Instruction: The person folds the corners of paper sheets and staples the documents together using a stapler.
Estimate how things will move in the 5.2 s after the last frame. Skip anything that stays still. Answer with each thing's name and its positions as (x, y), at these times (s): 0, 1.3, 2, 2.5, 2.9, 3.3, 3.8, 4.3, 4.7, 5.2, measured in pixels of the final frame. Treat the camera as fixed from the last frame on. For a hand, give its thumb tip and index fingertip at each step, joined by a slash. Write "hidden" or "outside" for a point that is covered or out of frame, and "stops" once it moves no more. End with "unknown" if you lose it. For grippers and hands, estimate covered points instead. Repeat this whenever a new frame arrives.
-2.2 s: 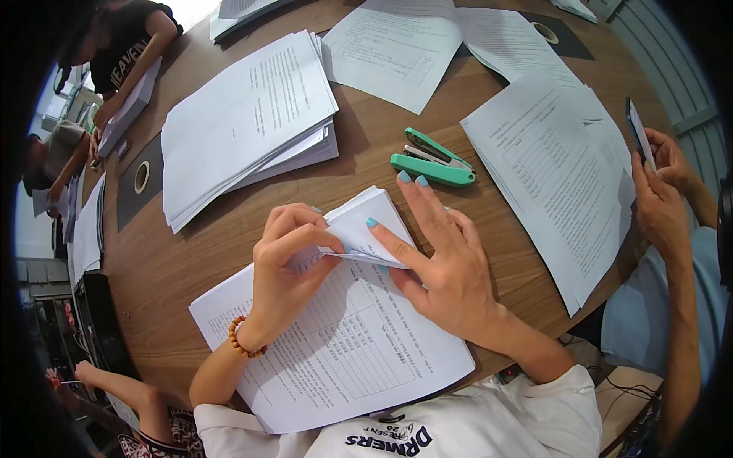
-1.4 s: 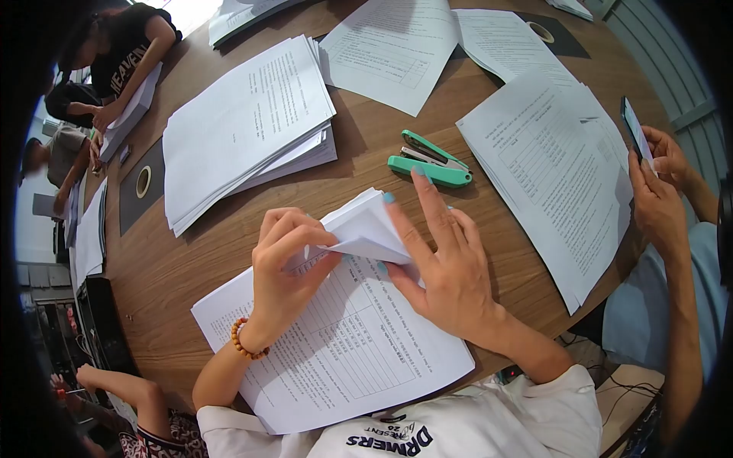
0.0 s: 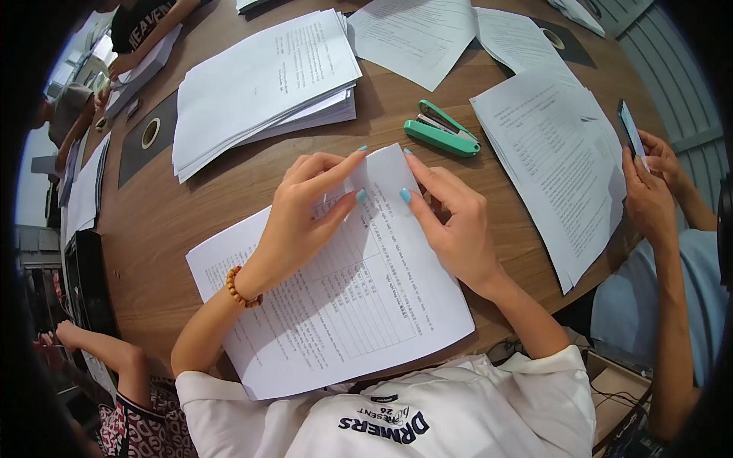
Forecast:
green stapler: (443, 131) (427, 158) (420, 159) (415, 160) (423, 153) (446, 132) (442, 133) (441, 136) (441, 138) (434, 136)
set of printed sheets: (334, 286) (334, 286) (332, 284) (332, 282) (331, 285) (152, 294) (137, 105) (230, 80) (256, 70) (267, 81)
left hand: (351, 200)/(364, 153) (349, 185)/(368, 159) (349, 184)/(366, 160) (349, 187)/(368, 164) (346, 183)/(360, 163) (100, 157)/(121, 191) unknown

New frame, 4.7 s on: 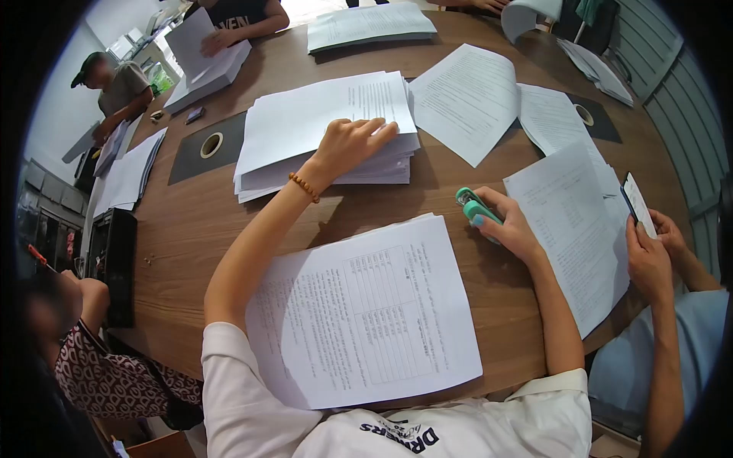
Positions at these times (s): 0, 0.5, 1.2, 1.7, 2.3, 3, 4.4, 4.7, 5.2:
left hand: (383, 138)/(388, 128) (391, 200)/(395, 178) (402, 251)/(413, 222) (401, 256)/(405, 242) (397, 256)/(401, 248) (394, 257)/(404, 250) (396, 255)/(405, 243) (398, 256)/(415, 220) (391, 254)/(419, 216)
right hand: (469, 217)/(464, 204) (459, 215)/(477, 187) (433, 271)/(438, 234) (437, 271)/(438, 233) (440, 268)/(442, 234) (442, 265)/(441, 232) (445, 263)/(442, 231) (453, 262)/(458, 223) (454, 256)/(453, 227)

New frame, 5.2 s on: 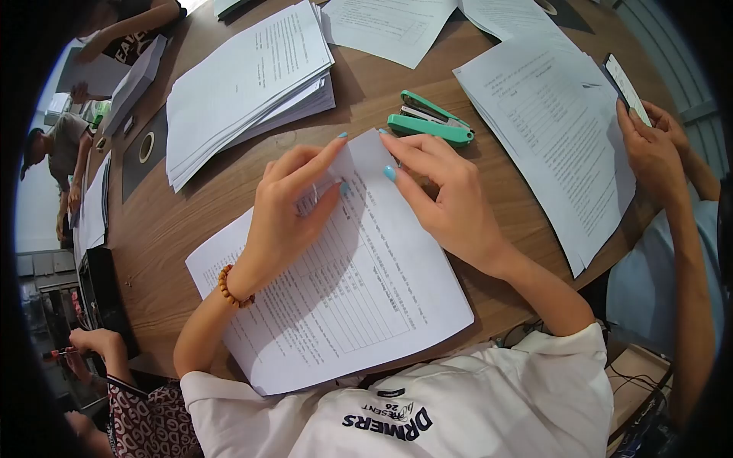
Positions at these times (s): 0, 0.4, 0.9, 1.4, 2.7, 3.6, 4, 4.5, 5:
green stapler: (431, 121) (431, 121) (431, 121) (431, 121) (445, 76) (427, 138) (431, 141) (413, 140) (412, 131)
set of printed sheets: (334, 278) (331, 279) (315, 287) (287, 303) (332, 275) (324, 279) stops
left hand: (325, 193)/(342, 139) (326, 186)/(339, 140) (321, 206)/(319, 160) (271, 278)/(246, 262) (340, 176)/(343, 157) stops
right hand: (398, 176)/(387, 141) (391, 169)/(383, 137) (399, 186)/(382, 161) (405, 387)/(401, 390) (430, 115)/(433, 80) (418, 174)/(445, 127) (422, 174)/(445, 128) (398, 173)/(435, 132) (404, 162)/(427, 122)

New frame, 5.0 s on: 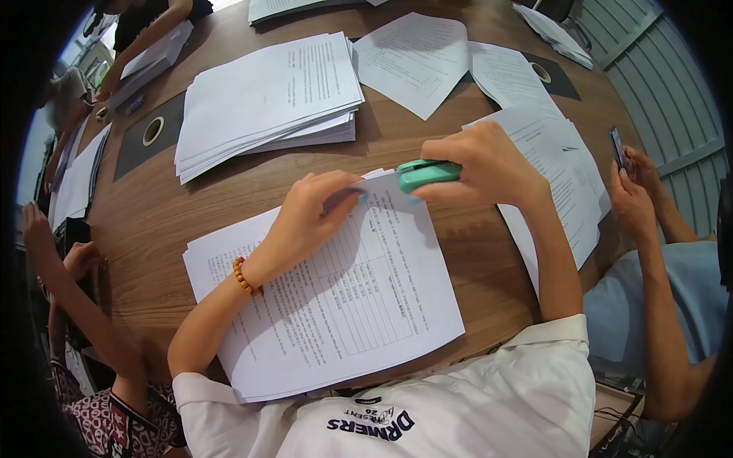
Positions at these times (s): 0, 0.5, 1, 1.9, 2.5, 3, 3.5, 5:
green stapler: (428, 174) (480, 132) (471, 136) (465, 138) (433, 153) (442, 158) stops
set of printed sheets: (332, 292) (326, 282) (163, 40) (268, 86) (273, 96) stops
left hand: (356, 201)/(361, 186) (291, 229)/(295, 206) (134, 32)/(134, 25) (248, 130)/(255, 117) (351, 203)/(355, 170) (346, 209)/(359, 170) (350, 208)/(362, 169) (354, 209)/(362, 180)
right hand: (421, 198)/(444, 169) (498, 111)/(457, 131) (486, 113)/(450, 135) (468, 120)/(445, 136) (423, 155)/(443, 134) (413, 210)/(403, 181) (422, 201)/(402, 180) (392, 230)/(383, 192)

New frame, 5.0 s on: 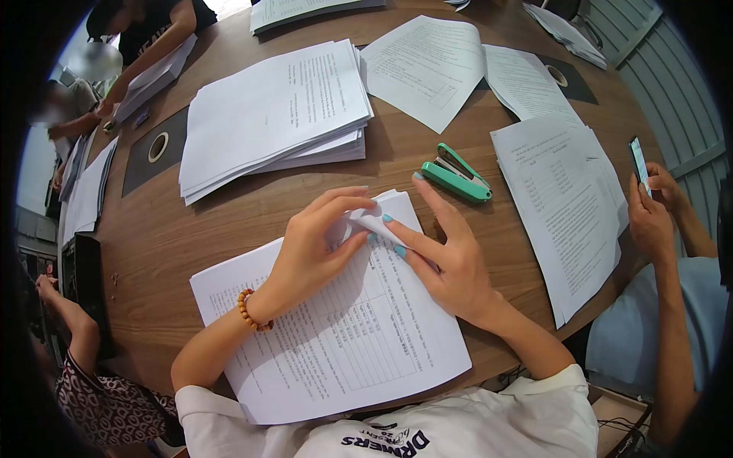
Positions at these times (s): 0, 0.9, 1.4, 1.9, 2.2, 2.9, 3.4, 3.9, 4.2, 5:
left hand: (363, 237)/(371, 206) (358, 243)/(357, 238) (358, 243)/(358, 233) (350, 246)/(360, 242) (354, 246)/(362, 242) (356, 247)/(362, 238) (353, 245)/(365, 239) (356, 246)/(362, 239) (355, 244)/(359, 237) (357, 250)/(359, 192)
right hand: (404, 258)/(394, 219) (418, 253)/(394, 221) (410, 256)/(411, 201) (415, 254)/(397, 217) (418, 254)/(414, 193) (412, 255)/(410, 199) (412, 255)/(407, 210) (414, 254)/(406, 211) (411, 255)/(407, 212) (412, 251)/(407, 232)

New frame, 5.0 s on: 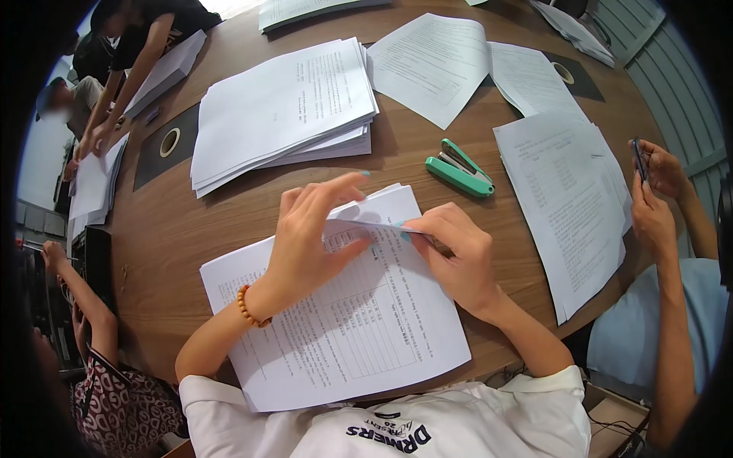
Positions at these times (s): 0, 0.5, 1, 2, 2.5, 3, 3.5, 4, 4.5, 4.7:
green stapler: (460, 171) (460, 171) (460, 171) (462, 157) (436, 194) (432, 196) (430, 193) (424, 189) (450, 135) (451, 135)
set of printed sheets: (340, 311) (319, 318) (338, 319) (341, 310) (337, 311) (334, 309) (335, 310) (336, 309) (341, 303) (315, 270)
left hand: (360, 241)/(362, 186) (332, 291)/(312, 272) (340, 277)/(362, 213) (352, 215)/(365, 185) (352, 218)/(365, 185) (350, 221)/(366, 181) (352, 221)/(365, 181) (352, 220)/(366, 182) (312, 262)/(316, 221) (239, 236)/(234, 215)
right hand: (414, 243)/(408, 224) (403, 347)/(398, 343) (416, 238)/(406, 221) (455, 177)/(454, 156) (429, 216)/(434, 188) (422, 218)/(433, 193) (419, 218)/(429, 192) (418, 211)/(433, 190) (451, 113)/(431, 135) (453, 110)/(429, 132)

